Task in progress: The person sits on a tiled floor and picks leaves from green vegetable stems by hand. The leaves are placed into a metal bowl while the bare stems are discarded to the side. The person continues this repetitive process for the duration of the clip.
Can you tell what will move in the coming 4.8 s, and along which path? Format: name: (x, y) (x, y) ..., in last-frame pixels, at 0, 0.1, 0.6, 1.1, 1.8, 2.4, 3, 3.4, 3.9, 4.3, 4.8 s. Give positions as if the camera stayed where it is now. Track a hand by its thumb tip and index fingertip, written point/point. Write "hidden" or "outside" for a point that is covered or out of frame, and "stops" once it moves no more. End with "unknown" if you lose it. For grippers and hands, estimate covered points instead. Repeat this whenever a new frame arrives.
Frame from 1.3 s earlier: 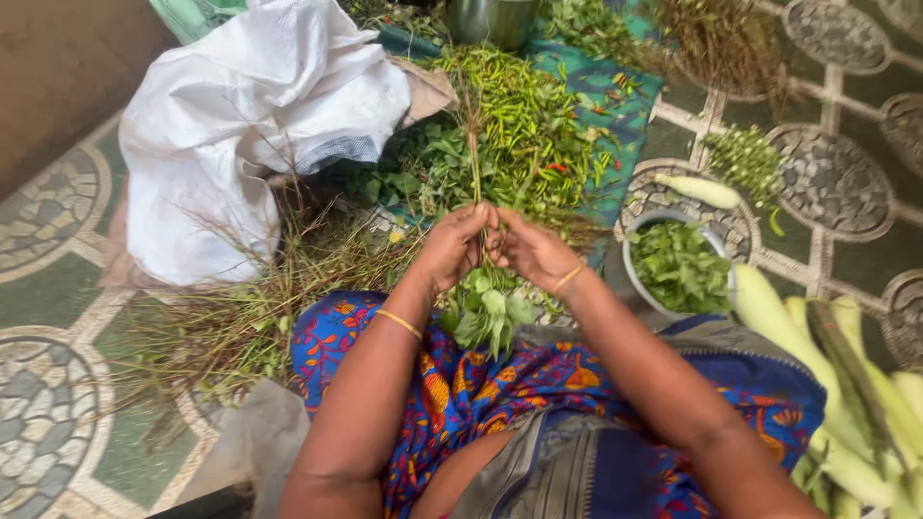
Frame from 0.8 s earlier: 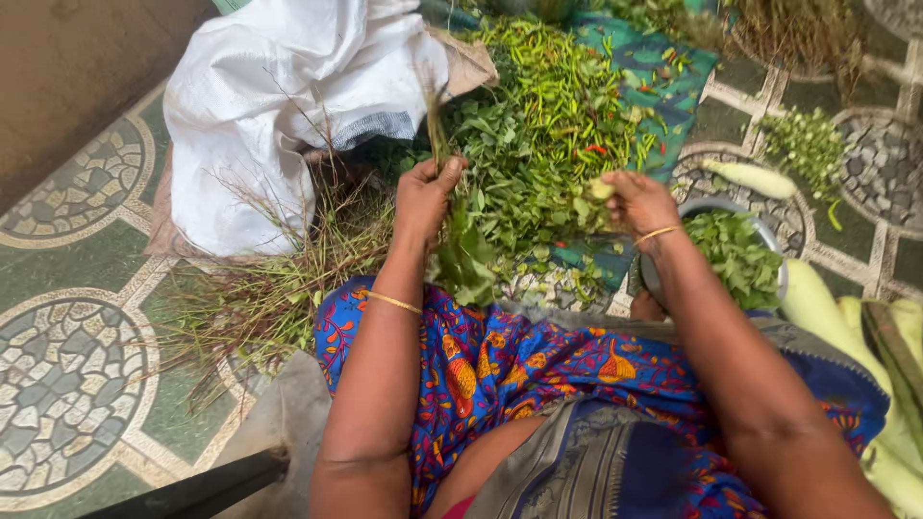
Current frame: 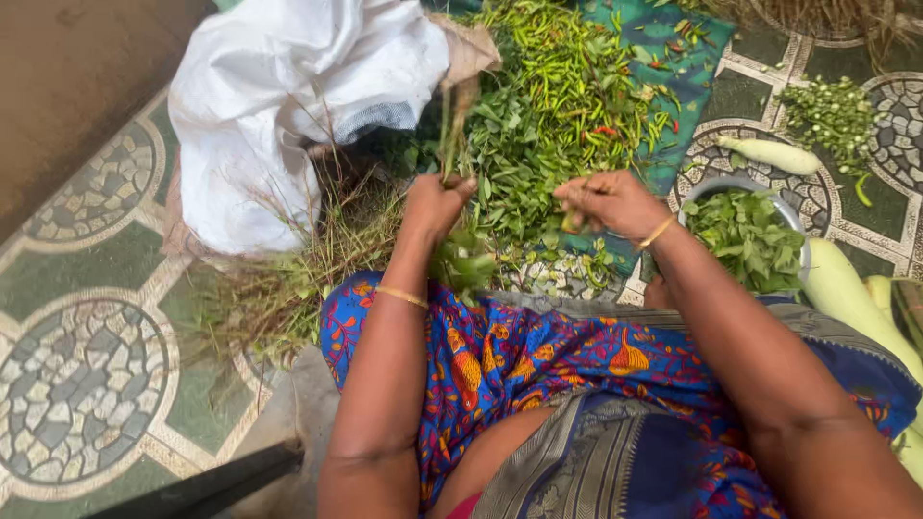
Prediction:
bunch of leafy green stems: (454, 202) (456, 187) (512, 212) (509, 214) (480, 199) (496, 190) (396, 153) (471, 195) (501, 210) (489, 198) (547, 216)
handful of plucked green leaves: hidden hidden hidden hidden hidden hidden (582, 401) (654, 255) (590, 297) (544, 326) (597, 266)
left hand: (468, 177)/(454, 179) (476, 181)/(468, 184) (540, 203)/(533, 193) (526, 182)/(523, 196) (495, 155)/(500, 170) (500, 156)/(497, 154) (370, 115)/(382, 125) (464, 131)/(470, 150) (519, 159)/(520, 178) (485, 161)/(484, 148) (562, 193)/(571, 196)
right hand: (574, 182)/(581, 196) (569, 188)/(569, 198) (535, 210)/(548, 207) (529, 225)/(524, 225) (540, 217)/(539, 205) (516, 211)/(509, 221) (563, 338)/(560, 375) (645, 219)/(631, 218) (537, 220)/(537, 224) (512, 298)/(510, 307) (587, 222)/(572, 237)

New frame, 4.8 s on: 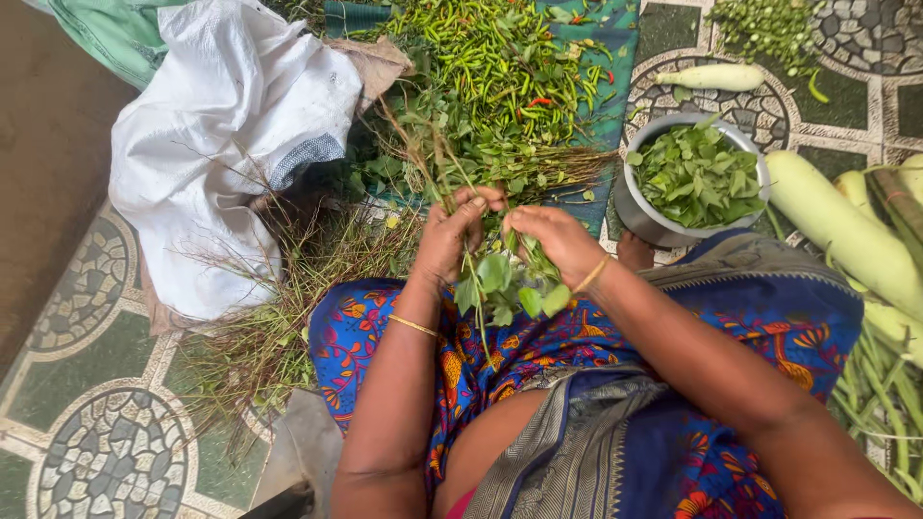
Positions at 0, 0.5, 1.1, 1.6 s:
handful of plucked green leaves: (537, 259) (545, 249) (555, 237) (538, 272)
left hand: (480, 198)/(492, 196) (483, 196)/(491, 216) (471, 183)/(482, 197) (485, 186)/(494, 200)
right hand: (514, 218)/(505, 237) (493, 235)/(489, 244) (533, 215)/(524, 221) (508, 239)/(498, 247)

